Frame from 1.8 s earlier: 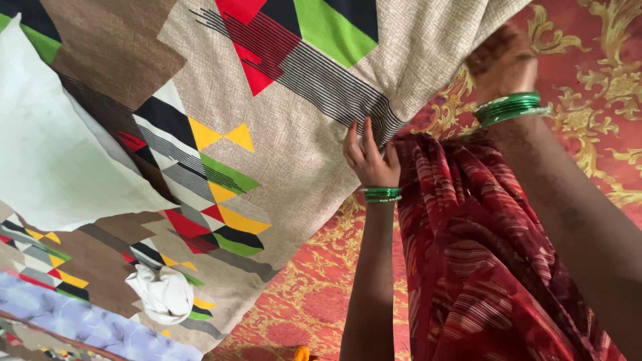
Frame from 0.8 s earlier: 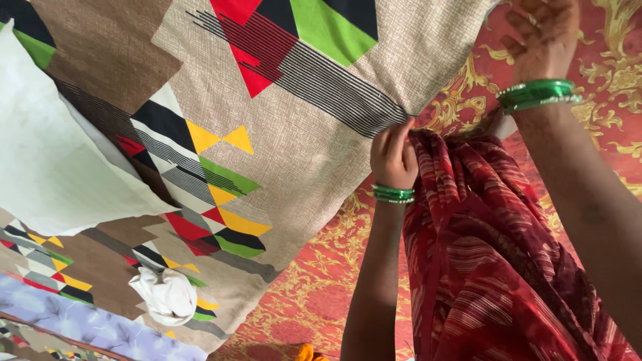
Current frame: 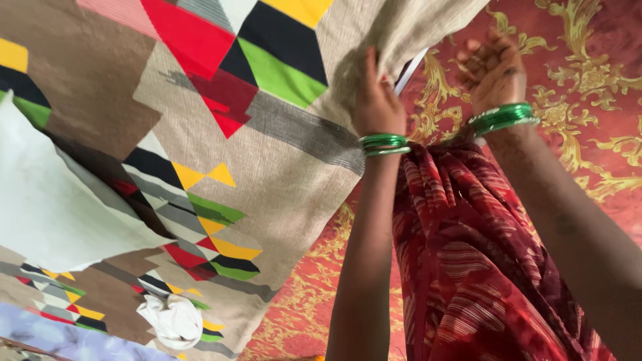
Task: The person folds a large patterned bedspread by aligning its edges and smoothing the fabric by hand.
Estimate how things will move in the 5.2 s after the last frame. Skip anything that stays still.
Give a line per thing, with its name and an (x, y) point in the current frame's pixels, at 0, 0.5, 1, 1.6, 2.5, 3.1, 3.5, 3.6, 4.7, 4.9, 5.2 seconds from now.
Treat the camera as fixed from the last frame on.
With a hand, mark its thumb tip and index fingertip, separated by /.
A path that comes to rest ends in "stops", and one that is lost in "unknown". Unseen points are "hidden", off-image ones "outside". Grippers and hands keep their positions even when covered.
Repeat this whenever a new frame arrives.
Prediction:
geometric patterned bedspread: (196, 135) (212, 104) (211, 97) (203, 79) (167, 52) (163, 36) (165, 44) (167, 47) (178, 53) (173, 46) (172, 33)
left hand: (385, 79)/(367, 49) (420, 56)/(424, 37) (461, 38)/(454, 39) (445, 56)/(431, 44) (432, 12)/outside (453, 7)/outside (425, 1)/outside (414, 11)/outside (436, 17)/outside (421, 20)/outside (414, 19)/(397, 8)
right hand: (504, 41)/(487, 36) (518, 58)/(497, 52) (557, 59)/(532, 51) (525, 70)/(502, 62) (508, 9)/(487, 2) (504, 6)/outside (512, 14)/(483, 9) (508, 11)/(484, 6) (513, 6)/(479, 13) (528, 5)/(483, 20) (537, 21)/(480, 26)

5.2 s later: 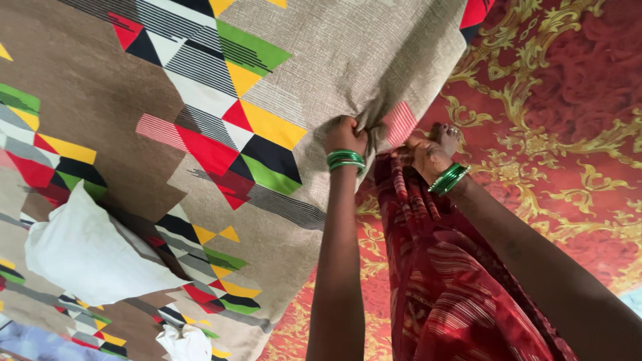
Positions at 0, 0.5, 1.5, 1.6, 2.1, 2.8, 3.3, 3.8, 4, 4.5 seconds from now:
geometric patterned bedspread: (196, 158) (198, 163) (202, 162) (198, 161) (196, 167) (199, 168) (201, 169) (204, 174) (199, 170) (202, 162)
left hand: (363, 132)/(352, 124) (354, 141)/(347, 136) (376, 136)/(369, 126) (373, 140)/(366, 128) (369, 170)/(356, 164) (374, 171)/(371, 165) (340, 185)/(337, 179) (356, 201)/(352, 200) (347, 192)/(340, 189) (364, 134)/(312, 137)
right hand: (433, 151)/(404, 144) (416, 123)/(398, 121) (399, 100)/(400, 90) (398, 86)/(398, 70) (442, 72)/(429, 67) (473, 58)/(461, 42) (387, 162)/(350, 153) (390, 152)/(369, 145) (388, 148)/(361, 132) (398, 131)/(380, 96)

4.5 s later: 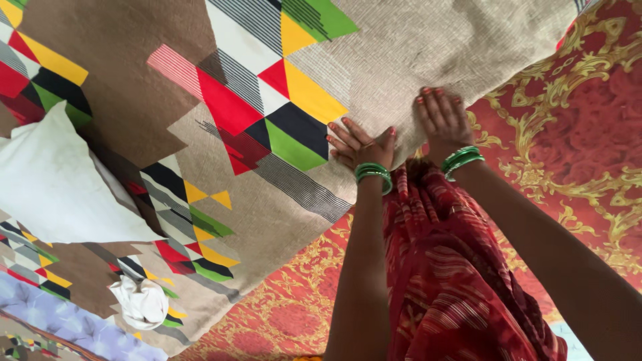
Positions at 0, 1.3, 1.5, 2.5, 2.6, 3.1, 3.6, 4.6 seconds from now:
geometric patterned bedspread: (219, 115) (222, 106) (226, 106) (226, 82) (226, 84) (230, 95) (244, 79) (246, 63)
left hand: (396, 131)/(341, 119) (398, 127)/(341, 122) (398, 129)/(342, 125) (395, 127)/(340, 131) (403, 120)/(348, 130) (531, 80)/(507, 41) (501, 62)/(495, 56) (544, 51)/(530, 53)
right hand: (431, 137)/(426, 96) (524, 56)/outside (523, 62)/outside (522, 59)/outside (523, 58)/outside (524, 56)/outside (591, 26)/outside outside

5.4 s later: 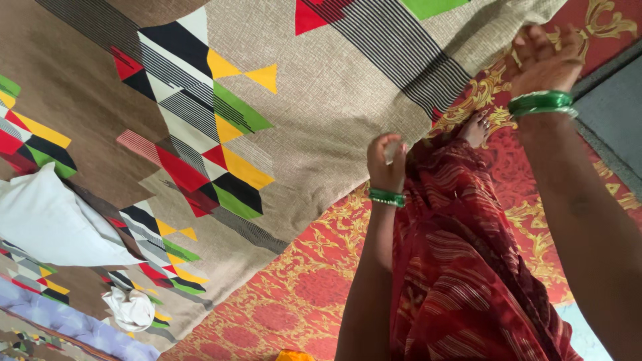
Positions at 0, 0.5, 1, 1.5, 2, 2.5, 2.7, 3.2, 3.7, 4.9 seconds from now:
geometric patterned bedspread: (186, 160) (187, 156) (188, 163) (188, 164) (189, 153) (186, 152) (187, 151) (192, 149) stops
left hand: (402, 145)/(397, 139) (452, 137)/(427, 102) (388, 142)/(352, 127) (412, 129)/(373, 113) (422, 114)/(375, 97) (426, 117)/(374, 96) stops
right hand: (589, 41)/(562, 21) (518, 81)/(510, 30) (531, 61)/(525, 26) (454, 102)/(473, 40) (500, 91)/(510, 21) (474, 57)/(442, 14) (520, 53)/outside (567, 11)/outside outside (561, 15)/outside

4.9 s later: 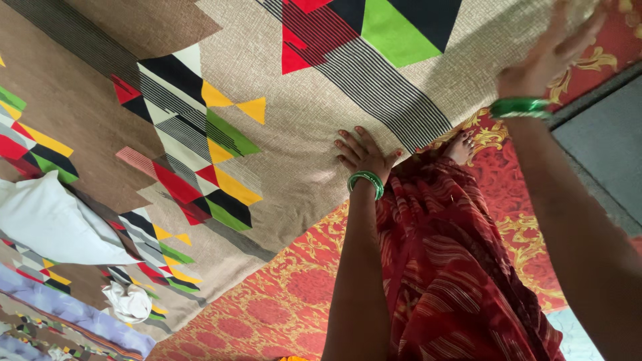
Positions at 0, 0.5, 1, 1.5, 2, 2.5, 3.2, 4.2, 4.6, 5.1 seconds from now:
geometric patterned bedspread: (183, 170) (189, 172) (197, 164) (190, 133) (179, 119) (163, 127) (173, 140) (229, 136) (255, 119) (270, 117)
left hand: (403, 150)/(356, 125) (402, 149)/(355, 125) (401, 151)/(355, 127) (400, 154)/(356, 132) (403, 151)/(356, 129) (408, 151)/(356, 131) (520, 3)/(453, 22) outside outside outside
right hand: (528, 66)/outside (576, 22)/outside (526, 31)/outside (523, 38)/outside (515, 47)/outside (514, 43)/outside (511, 38)/(516, 28) (513, 31)/(508, 23) outside outside

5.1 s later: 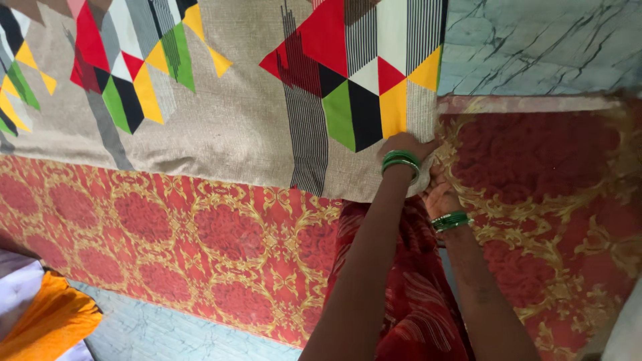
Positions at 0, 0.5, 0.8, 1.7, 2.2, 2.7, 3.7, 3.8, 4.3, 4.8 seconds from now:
geometric patterned bedspread: (226, 80) (220, 85) (215, 84) (217, 59) (233, 76) (261, 85) (282, 93) (281, 95) (285, 100) (275, 104)
left hand: (442, 143)/(414, 157) (440, 138)/(412, 150) (432, 141)/(411, 149) (435, 142)/(412, 147) (436, 139)/(414, 147) (423, 149)/(408, 156) (395, 135)/(389, 125) (393, 136)/(388, 125) (389, 136)/(384, 129) (393, 132)/(385, 133)
right hand: (443, 179)/(434, 166) (456, 169)/(441, 156) (451, 160)/(440, 148) (439, 137)/(423, 135) (440, 139)/(435, 133) (438, 151)/(431, 137) (427, 142)/(415, 119) (416, 138)/(417, 116) (431, 97)/(421, 89) (421, 111)/(411, 104)

